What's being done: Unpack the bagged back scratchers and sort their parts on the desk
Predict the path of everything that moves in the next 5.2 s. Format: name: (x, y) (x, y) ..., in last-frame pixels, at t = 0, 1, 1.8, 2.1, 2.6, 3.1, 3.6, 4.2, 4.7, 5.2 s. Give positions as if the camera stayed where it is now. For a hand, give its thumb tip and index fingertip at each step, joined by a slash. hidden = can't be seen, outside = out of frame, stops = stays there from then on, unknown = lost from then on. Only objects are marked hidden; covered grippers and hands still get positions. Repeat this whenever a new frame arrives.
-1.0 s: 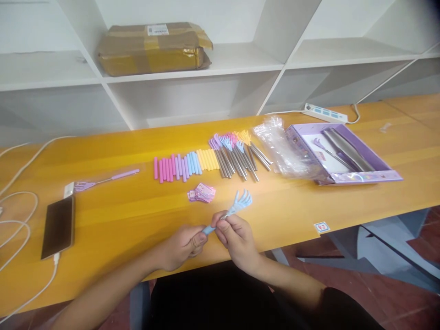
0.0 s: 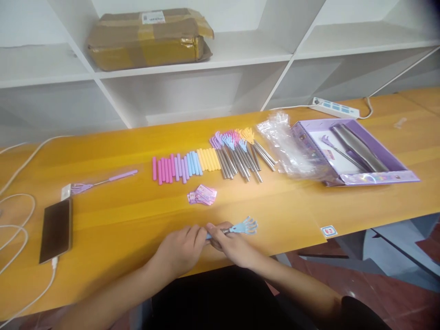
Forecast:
blue-claw metal back scratcher: (230, 230) (286, 151) (238, 157) (238, 160) hidden hidden hidden hidden hidden hidden
blue handle sleeve: (201, 238) (174, 204) (173, 206) (173, 211) (186, 190) (193, 162) (198, 164) stops
purple-claw metal back scratcher: (92, 185) (92, 185) (92, 185) (92, 185) (92, 185) (92, 185) (92, 185) (86, 187) (104, 188) (216, 224)
purple handle sleeve: (123, 175) (123, 175) (123, 175) (123, 175) (123, 175) (123, 175) (123, 175) (122, 178) (124, 219) (155, 241)
clear plastic sleeve bag: (101, 182) (101, 182) (101, 182) (101, 182) (101, 182) (101, 182) (101, 182) (96, 185) (109, 197) (209, 252)
left hand: (204, 237)/(199, 240) (177, 204)/(172, 215) (175, 206)/(173, 215) (174, 205)/(177, 211) (175, 204)/(179, 198) (168, 199)/(173, 200) (163, 198)/(168, 197) (122, 181)/(123, 175) (129, 209)/(133, 212) unknown
right hand: (205, 227)/(221, 243) (270, 146)/(275, 159) (235, 153)/(237, 152) (235, 153)/(236, 155) (190, 198)/(189, 197) (193, 163)/(193, 155) (201, 163)/(202, 153) (228, 176)/(222, 175) (221, 183)/(215, 182) (224, 216)/(202, 202)

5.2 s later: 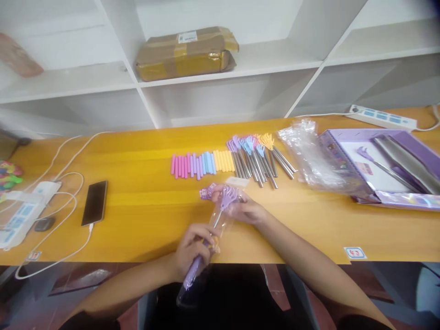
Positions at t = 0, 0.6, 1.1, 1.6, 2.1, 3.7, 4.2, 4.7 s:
purple-claw metal back scratcher: (221, 210) (208, 220) (211, 224) (210, 223) (210, 223) (223, 213) (222, 203) (219, 196)
purple handle sleeve: (168, 222) (207, 260) (206, 261) (205, 262) (203, 262) (207, 228) (206, 222) (206, 216)
clear plastic sleeve bag: (212, 231) (207, 232) (208, 232) (207, 233) (205, 232) (311, 140) (309, 117) (295, 142)
right hand: (231, 206)/(213, 194) (208, 199)/(216, 202) (215, 197)/(211, 195) (223, 188)/(219, 187) (220, 189)/(220, 192) (372, 86)/(360, 108) (329, 96)/(332, 110) (263, 173)/(264, 179)

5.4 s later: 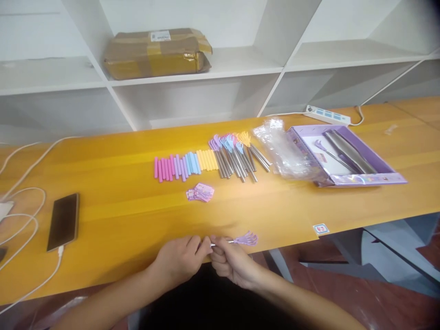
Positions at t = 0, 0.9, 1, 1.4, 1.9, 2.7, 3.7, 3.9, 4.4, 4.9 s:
purple-claw metal back scratcher: (232, 241) (233, 234) (225, 228) (226, 246) (224, 263) (217, 270) (265, 239) (269, 218) (246, 142) (225, 155)
purple handle sleeve: (192, 247) (183, 238) (181, 234) (182, 247) (178, 265) (162, 275) (114, 252) (157, 208) (179, 154) (174, 161)
left hand: (206, 246)/(207, 240) (198, 235)/(199, 241) (193, 228)/(196, 235) (191, 226)/(191, 241) (180, 247)/(184, 262) (158, 259)/(166, 269) (125, 255)/(128, 259) (159, 209)/(157, 212) (182, 155)/(177, 145) (178, 164)/(176, 156)
right hand: (211, 237)/(223, 253) (207, 227)/(224, 244) (202, 225)/(218, 238) (204, 236)/(215, 254) (202, 248)/(216, 276) (201, 252)/(218, 278) (244, 228)/(259, 258) (258, 206)/(269, 229) (241, 139)/(247, 144) (224, 148)/(223, 147)

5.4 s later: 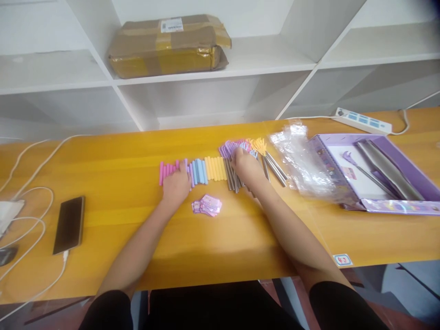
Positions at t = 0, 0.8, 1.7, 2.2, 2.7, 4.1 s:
pink handle sleeve: (162, 174) (162, 174) (148, 177) (161, 176) (161, 175) (156, 178)
left hand: (186, 173)/(183, 163) (202, 182)/(200, 164) (155, 178)/(145, 165) (172, 176)/(163, 161) (166, 174)/(162, 160) (139, 185)/(142, 189)
right hand: (236, 159)/(235, 158) (236, 157)/(232, 155) (227, 182)/(222, 175) (243, 206)/(237, 206) (250, 203)/(244, 206) (272, 168)/(273, 164)

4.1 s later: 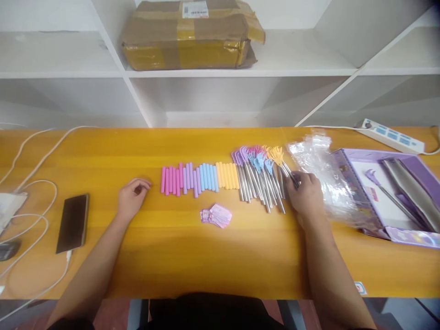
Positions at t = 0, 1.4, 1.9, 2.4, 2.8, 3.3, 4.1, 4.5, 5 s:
yellow-claw metal back scratcher: (286, 168) (286, 168) (298, 166) (317, 166) (291, 170) stops
right hand: (288, 179)/(289, 175) (292, 179)/(291, 175) (300, 177)/(297, 173) (316, 179)/(312, 174) (295, 179)/(294, 174) (293, 179)/(291, 175) (295, 179)/(291, 176) (293, 180)/(290, 178) (292, 179)/(290, 174)

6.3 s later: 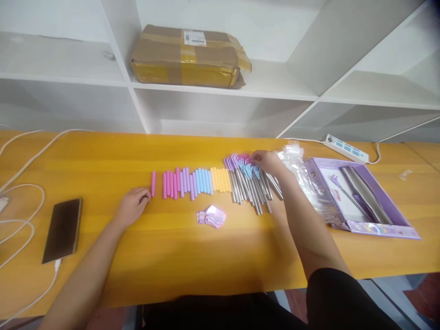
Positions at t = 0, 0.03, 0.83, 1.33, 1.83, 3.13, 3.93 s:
pink handle sleeve: (153, 184) (153, 184) (160, 182) (150, 181) (181, 213) (178, 215) (175, 219)
pink-claw metal back scratcher: (254, 169) (255, 169) (296, 131) (254, 192) (237, 198) (227, 203) (222, 206)
left hand: (146, 197)/(147, 202) (145, 196)/(148, 199) (153, 194)/(159, 181) (151, 184)/(149, 185) (180, 215)/(188, 211) (182, 218)/(187, 213) (178, 221)/(182, 219)
right hand: (252, 161)/(250, 160) (252, 160)/(250, 161) (325, 117)/(328, 110) (268, 168)/(266, 172) (253, 187)/(252, 187) (248, 201)/(247, 195) (245, 203)/(240, 197)

